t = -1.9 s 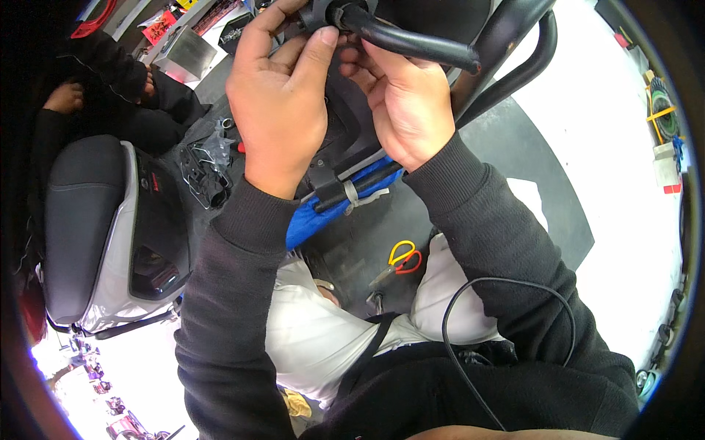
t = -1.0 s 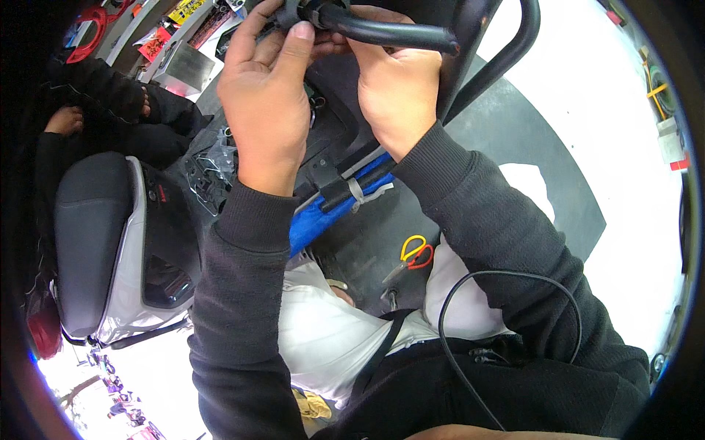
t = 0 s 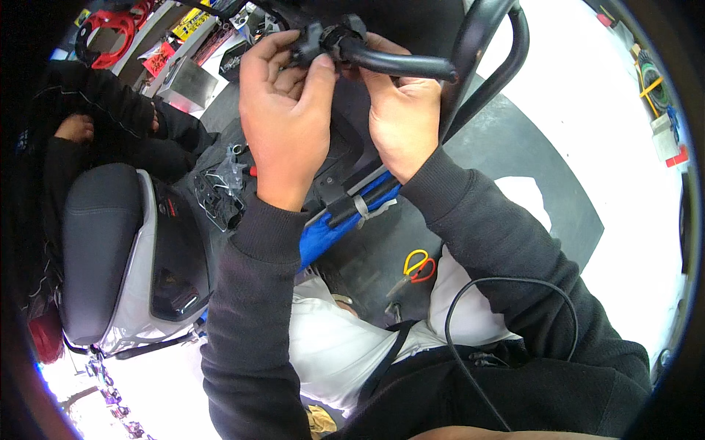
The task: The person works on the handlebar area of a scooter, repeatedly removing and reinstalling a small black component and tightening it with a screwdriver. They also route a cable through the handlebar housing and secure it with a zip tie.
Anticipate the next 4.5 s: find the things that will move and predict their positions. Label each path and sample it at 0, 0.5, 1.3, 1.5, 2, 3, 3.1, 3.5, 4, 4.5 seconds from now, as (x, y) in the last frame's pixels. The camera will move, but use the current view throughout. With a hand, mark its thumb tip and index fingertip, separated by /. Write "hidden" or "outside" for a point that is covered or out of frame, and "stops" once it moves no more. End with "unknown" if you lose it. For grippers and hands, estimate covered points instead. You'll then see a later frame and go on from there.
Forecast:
black plastic clamp mount: (311, 42) (350, 87) (337, 135) (329, 135) (345, 123) (343, 119) (352, 88) (344, 57) (305, 82) (323, 73)
left hand: (328, 60)/(294, 32) (332, 82)/(334, 74) (306, 119)/(333, 112) (300, 122)/(322, 113) (319, 114)/(332, 110) (369, 195)/(366, 187) (368, 193)/(366, 186) (308, 111)/(300, 104) (299, 60)/(290, 56) (314, 80)/(305, 48)
right hand: (353, 61)/(350, 36) (368, 95)/(351, 91) (364, 150)/(354, 132) (357, 160)/(344, 136) (351, 138)/(354, 120) (355, 120)/(347, 120) (360, 90)/(349, 91) (351, 74)/(358, 63) (317, 90)/(314, 78) (339, 97)/(346, 68)

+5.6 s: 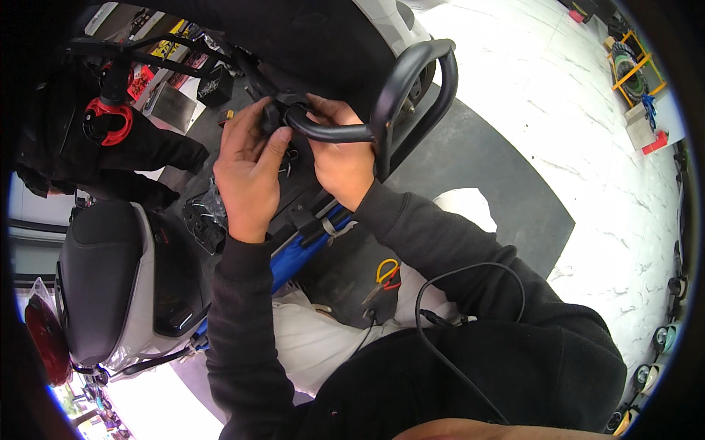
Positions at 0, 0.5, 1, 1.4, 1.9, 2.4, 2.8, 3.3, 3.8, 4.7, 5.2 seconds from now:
black plastic clamp mount: (275, 113) (272, 110) (268, 115) (267, 115) (272, 109) (274, 106) (271, 109) (269, 115) (263, 120) (275, 114) hidden
left hand: (285, 131)/(267, 99) (279, 130)/(260, 92) (273, 135)/(243, 104) (274, 135)/(245, 104) (282, 124)/(255, 92) (283, 129)/(261, 89) (279, 135)/(276, 81) (262, 147)/(280, 96) (253, 151)/(279, 94) (275, 135)/(295, 83) (280, 127)/(294, 78)
right hand: (303, 120)/(308, 101) (301, 116)/(307, 96) (300, 113)/(302, 95) (298, 114)/(303, 93) (302, 114)/(305, 92) (320, 98)/(302, 91) (309, 103)/(288, 97) (314, 109)/(289, 111) (296, 114)/(284, 116) (296, 113)/(287, 136) (284, 265)/(286, 252)

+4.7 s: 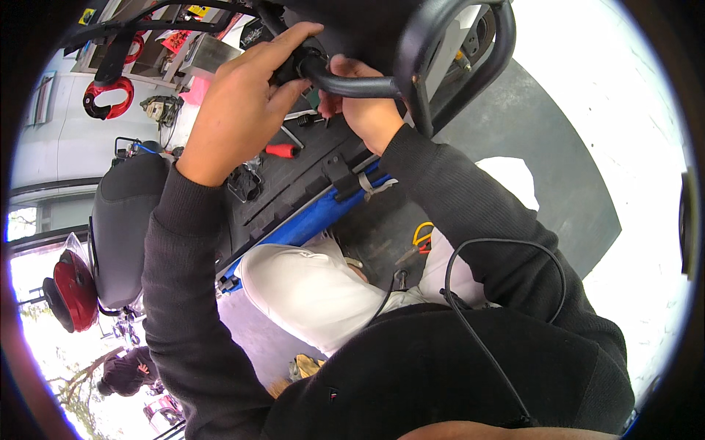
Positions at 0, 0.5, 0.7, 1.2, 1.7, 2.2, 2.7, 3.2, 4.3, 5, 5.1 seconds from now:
black plastic clamp mount: (295, 64) hidden hidden hidden hidden hidden (310, 52) (297, 60) stops
red-handled screwdriver: (278, 150) (278, 150) (278, 150) (279, 151) (282, 149) (299, 134) (339, 160) (404, 72) (390, 40) (399, 52) (398, 50)
left hand: (298, 86)/(317, 29) (300, 78)/(316, 24) (306, 75)/(324, 21) (305, 61)/(323, 15) (321, 64)/(333, 18) (334, 47)/(339, 24) (312, 75)/(324, 26) (297, 86)/(309, 35) (293, 89)/(305, 36) (295, 89)/(302, 29) (294, 89)/(303, 29)
right hand: (329, 61)/(320, 85) (315, 218)/(319, 204) (317, 218)/(328, 206) (291, 173)/(292, 154) (300, 164)/(300, 144) (357, 98)/(343, 101) (335, 161)/(334, 168) (362, 89)/(350, 85) (330, 61)/(315, 57) stops

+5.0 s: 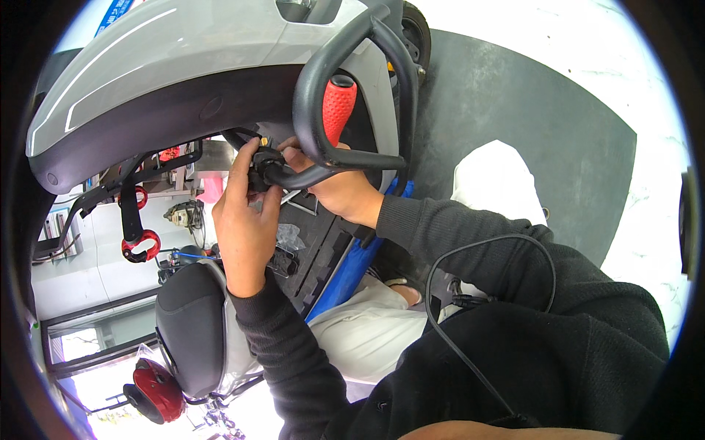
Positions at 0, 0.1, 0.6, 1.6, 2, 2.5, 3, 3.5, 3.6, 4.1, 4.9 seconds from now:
red-handled screwdriver: (336, 115) (335, 114) (326, 119) (343, 100) (329, 129) (329, 130) (336, 122) (340, 142) (345, 154) (364, 246) (383, 263)
right hand: (286, 155)/(280, 156) (286, 156)/(280, 155) (285, 168)/(279, 163) (284, 147)/(292, 168) (289, 145)/(289, 166) (289, 142)/(284, 166) (290, 146)/(279, 164) (312, 152)/(309, 169) (329, 166)/(329, 175) (382, 250)/(379, 233) (367, 255)/(351, 228)

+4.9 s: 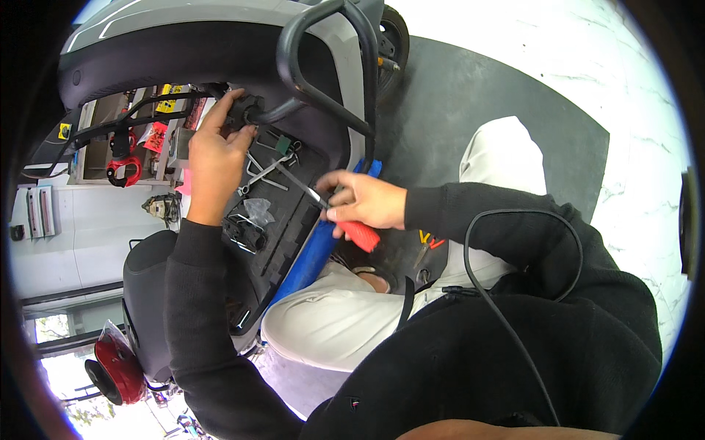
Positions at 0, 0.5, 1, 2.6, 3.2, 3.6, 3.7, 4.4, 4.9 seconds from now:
red-handled screwdriver: (347, 225) (323, 165) (323, 166) (319, 193) (300, 151) (305, 157) (304, 157) (300, 150) (304, 149)
right hand: (332, 213)/(318, 191) (332, 174)/(319, 164) (332, 176)/(321, 165) (299, 182)/(301, 175) (307, 155)/(302, 152) (304, 162)/(304, 158) (303, 162)/(304, 155) (303, 154)/(300, 150) (306, 154)/(303, 149)

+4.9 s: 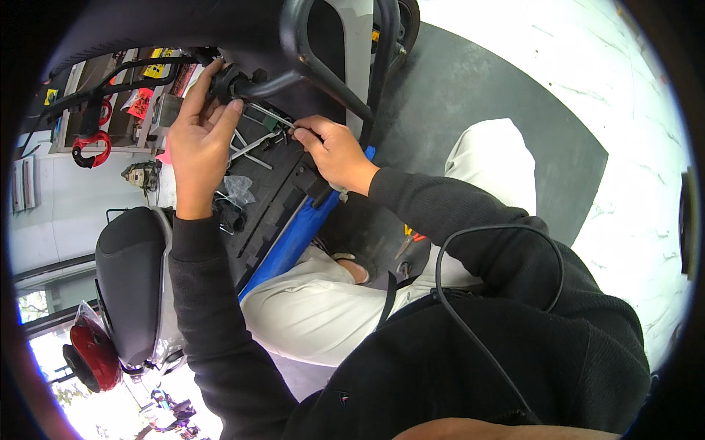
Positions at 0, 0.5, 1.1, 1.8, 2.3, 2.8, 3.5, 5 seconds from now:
black plastic clamp mount: (229, 84) (227, 86) (230, 87) (223, 91) (222, 96) (223, 99) (216, 97) (219, 77)
red-handled screwdriver: (295, 128) (299, 131) (297, 125) (288, 119) (288, 120) (342, 126) (339, 119) (324, 116)
left hand: (236, 102)/(220, 65) (241, 106)/(223, 72) (241, 103)/(218, 74) (231, 104)/(212, 81) (234, 102)/(212, 84) (235, 101)/(215, 86) (216, 100)/(212, 82) (209, 71)/(210, 59)
right hand: (298, 133)/(295, 127) (302, 137)/(298, 133) (298, 132)/(295, 132) (291, 126)/(288, 123) (265, 123)/(268, 80) (244, 116)/(260, 65) (244, 111)/(260, 64) (237, 116)/(238, 75)

